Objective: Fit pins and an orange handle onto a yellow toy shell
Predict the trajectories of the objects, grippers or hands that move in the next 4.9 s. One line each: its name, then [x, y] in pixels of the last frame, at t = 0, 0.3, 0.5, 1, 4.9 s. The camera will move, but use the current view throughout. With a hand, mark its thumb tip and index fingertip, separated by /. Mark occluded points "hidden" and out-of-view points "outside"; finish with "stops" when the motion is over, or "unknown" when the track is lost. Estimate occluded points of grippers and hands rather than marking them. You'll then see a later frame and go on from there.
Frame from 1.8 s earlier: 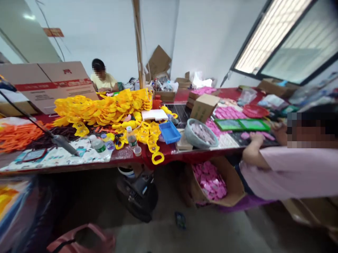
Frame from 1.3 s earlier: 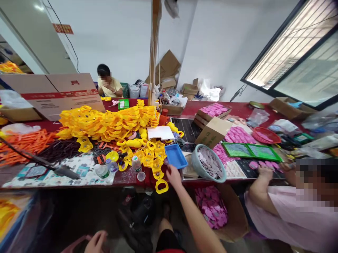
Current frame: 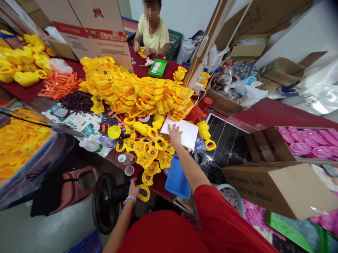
black pedestal fan: [110, 199] [110, 199] [110, 199] [110, 199] [103, 217]
left hand: [140, 180]/[138, 178] [143, 182]/[143, 182] [141, 188]/[142, 190] [96, 234]/[96, 248] outside
right hand: [169, 134]/[169, 126] [170, 133]/[170, 126] [170, 135]/[170, 127] [155, 174]/[158, 166] [127, 208]/[129, 203]

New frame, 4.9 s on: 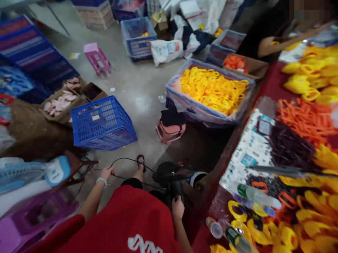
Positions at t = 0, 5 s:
black pedestal fan: [173, 179] [84, 49]
left hand: [116, 164]/[116, 167] [83, 58]/[84, 58]
right hand: [173, 197]/[176, 198] [80, 42]/[82, 41]

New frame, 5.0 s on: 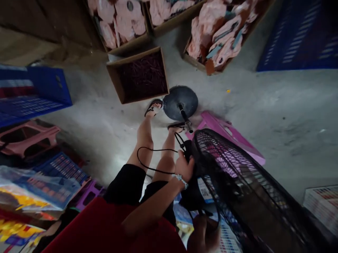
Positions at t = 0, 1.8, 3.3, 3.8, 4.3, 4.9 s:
black pedestal fan: [217, 179] [218, 151] [221, 141] [220, 137] [210, 126] [218, 107]
left hand: [191, 150]/[189, 152] [195, 138]/[191, 142] [185, 126]/[188, 127] unknown
right hand: [201, 215]/[201, 220] [205, 188]/[211, 198] [198, 162]/[205, 165] [199, 156]/[207, 156] [204, 153]/[213, 153] [207, 135]/[221, 137]

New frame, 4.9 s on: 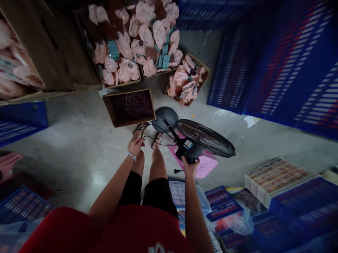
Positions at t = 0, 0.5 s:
black pedestal fan: [193, 141] [204, 131]
left hand: [144, 137]/[144, 141] [187, 138]/[185, 138]
right hand: [188, 156]/[196, 156] [200, 146]/[208, 145]

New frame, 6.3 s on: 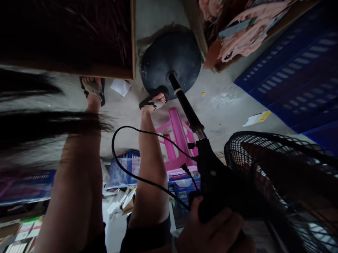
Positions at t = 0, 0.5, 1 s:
black pedestal fan: [230, 186] [236, 187] [290, 194]

